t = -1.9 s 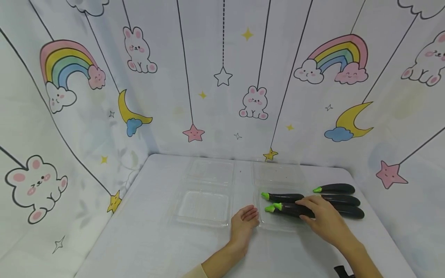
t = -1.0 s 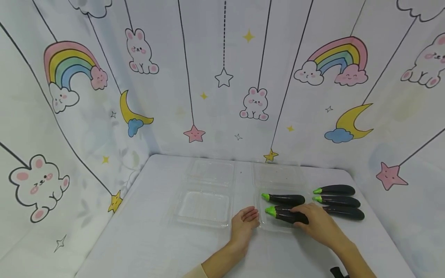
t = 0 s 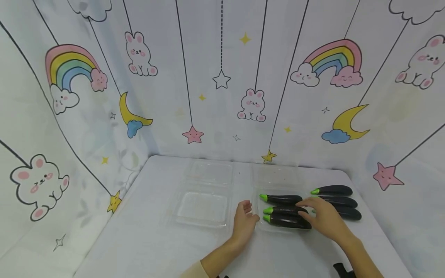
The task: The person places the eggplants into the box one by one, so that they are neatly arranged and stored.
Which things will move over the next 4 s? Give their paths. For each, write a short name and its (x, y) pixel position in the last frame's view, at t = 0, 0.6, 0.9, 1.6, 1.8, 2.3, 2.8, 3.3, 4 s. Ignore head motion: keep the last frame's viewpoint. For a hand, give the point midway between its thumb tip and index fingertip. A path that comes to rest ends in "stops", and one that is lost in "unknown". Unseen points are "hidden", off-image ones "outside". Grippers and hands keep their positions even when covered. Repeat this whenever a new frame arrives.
left hand: (256, 210) (251, 171) (252, 170) (254, 180) stops
right hand: (301, 211) (315, 184) (318, 179) (309, 183) (308, 183) (309, 183) (310, 183) (310, 184) (309, 186)

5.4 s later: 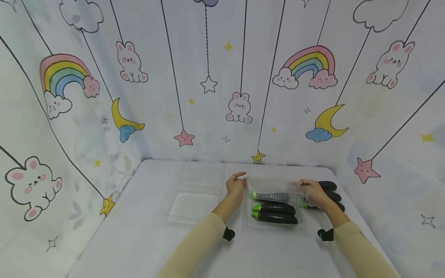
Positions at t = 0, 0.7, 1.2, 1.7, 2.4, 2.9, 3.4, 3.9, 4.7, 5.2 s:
left hand: (246, 179) (245, 183) (246, 188) (244, 197) (243, 212) (247, 218) stops
right hand: (300, 188) (302, 189) (305, 193) (309, 201) (312, 215) (312, 215) (311, 219) stops

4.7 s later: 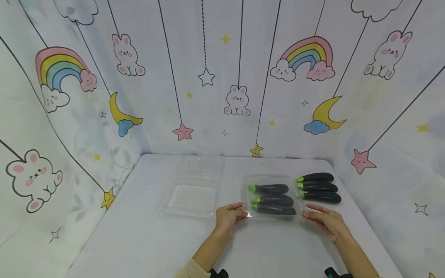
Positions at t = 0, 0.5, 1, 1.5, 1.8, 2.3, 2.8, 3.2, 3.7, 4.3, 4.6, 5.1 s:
dark purple eggplant with green stem: (321, 197) (321, 197) (321, 197) (321, 197) (321, 197) (321, 197) (321, 197) (321, 197) (306, 194) stops
left hand: (247, 210) (248, 210) (248, 212) (249, 212) (248, 215) (241, 210) (208, 191) (178, 184) (151, 186) (156, 193) (159, 194) (164, 197)
right hand: (309, 210) (308, 212) (307, 211) (308, 210) (313, 208) (318, 199) (320, 195) (320, 195) (322, 194) (324, 197) stops

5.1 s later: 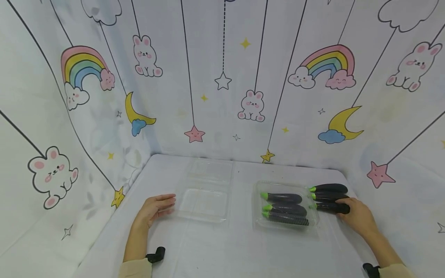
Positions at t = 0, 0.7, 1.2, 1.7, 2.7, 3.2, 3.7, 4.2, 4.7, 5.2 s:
dark purple eggplant with green stem: (330, 208) (332, 204) (333, 202) (335, 202) (323, 186) (306, 176) (290, 169) (273, 165) (259, 164) (248, 165)
right hand: (341, 211) (340, 209) (340, 207) (342, 206) (331, 190) (315, 179) (299, 173) (281, 169) (267, 168) (256, 169)

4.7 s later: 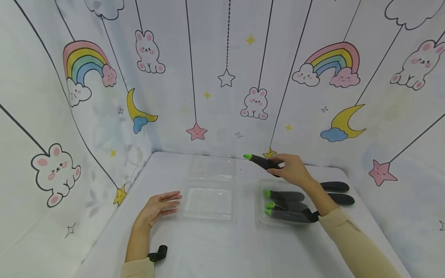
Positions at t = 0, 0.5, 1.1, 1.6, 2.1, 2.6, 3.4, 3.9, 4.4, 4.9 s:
dark purple eggplant with green stem: (263, 162) (252, 163) (237, 167) (227, 170) (216, 178) (212, 182) (209, 189) (209, 191) stops
right hand: (270, 166) (259, 167) (244, 170) (233, 174) (222, 181) (217, 184) (216, 192) (216, 192) (219, 186) (238, 171)

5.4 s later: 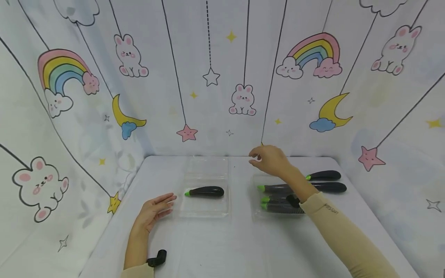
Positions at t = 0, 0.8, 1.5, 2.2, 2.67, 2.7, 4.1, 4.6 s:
right hand: (251, 161) (278, 158) (299, 163) (315, 173) (322, 181) (323, 181) (321, 183) (320, 177)

